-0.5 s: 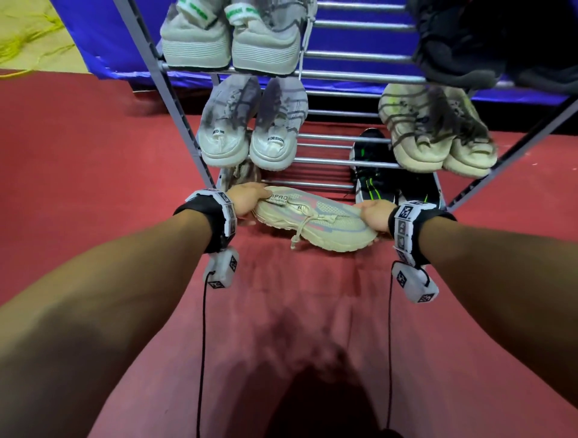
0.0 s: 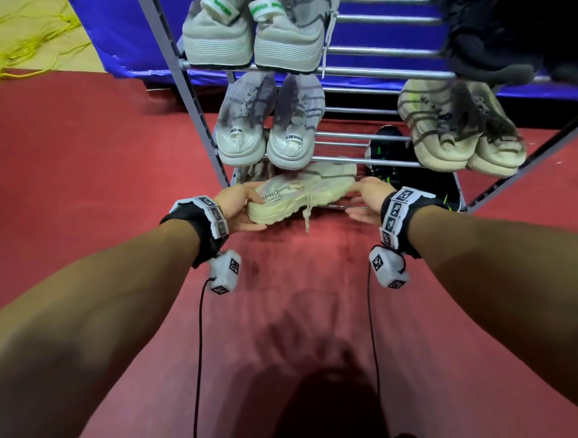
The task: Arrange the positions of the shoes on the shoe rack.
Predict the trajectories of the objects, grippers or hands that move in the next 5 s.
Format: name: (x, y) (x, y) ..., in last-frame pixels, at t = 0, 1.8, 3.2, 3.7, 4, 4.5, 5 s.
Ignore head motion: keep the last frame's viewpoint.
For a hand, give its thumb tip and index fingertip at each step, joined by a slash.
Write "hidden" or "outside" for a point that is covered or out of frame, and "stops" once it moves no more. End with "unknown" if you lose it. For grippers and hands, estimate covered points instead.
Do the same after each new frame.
cream lace-up sneaker: (301, 193) (328, 174) (330, 163) (327, 171) (330, 174) (294, 182) (287, 184)
cream lace-up sneaker: (253, 172) (260, 193) (291, 182) (271, 186) (269, 184) (257, 182) (254, 183)
left hand: (261, 207)/(275, 189) (207, 207)/(217, 207) (279, 181)/(279, 181) (272, 197)/(269, 194) (273, 210)/(268, 192) (255, 197)/(241, 184) (251, 191)/(237, 182)
right hand: (347, 189)/(351, 182) (332, 183)/(327, 180) (303, 196)/(300, 191) (313, 200)/(327, 202) (326, 200)/(340, 195) (290, 196)/(308, 190) (284, 194)/(306, 190)

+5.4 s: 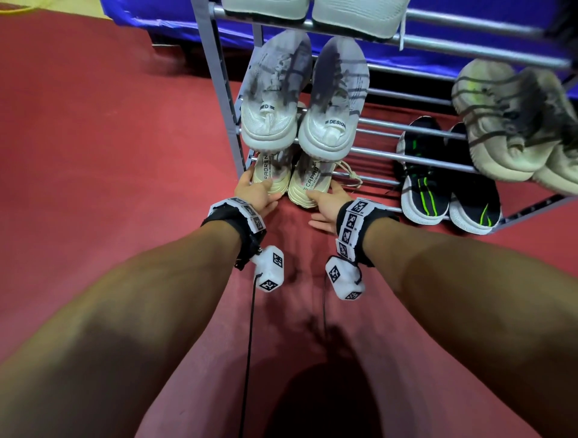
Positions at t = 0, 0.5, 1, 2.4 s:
cream lace-up sneaker: (312, 173) (315, 177) (317, 179) (324, 176)
left hand: (270, 181)/(256, 167) (273, 189)/(255, 173) (272, 188)/(252, 180) (280, 190)/(266, 181)
right hand: (306, 189)/(326, 181) (312, 196)/(330, 184) (315, 199)/(333, 183) (304, 200)/(328, 179)

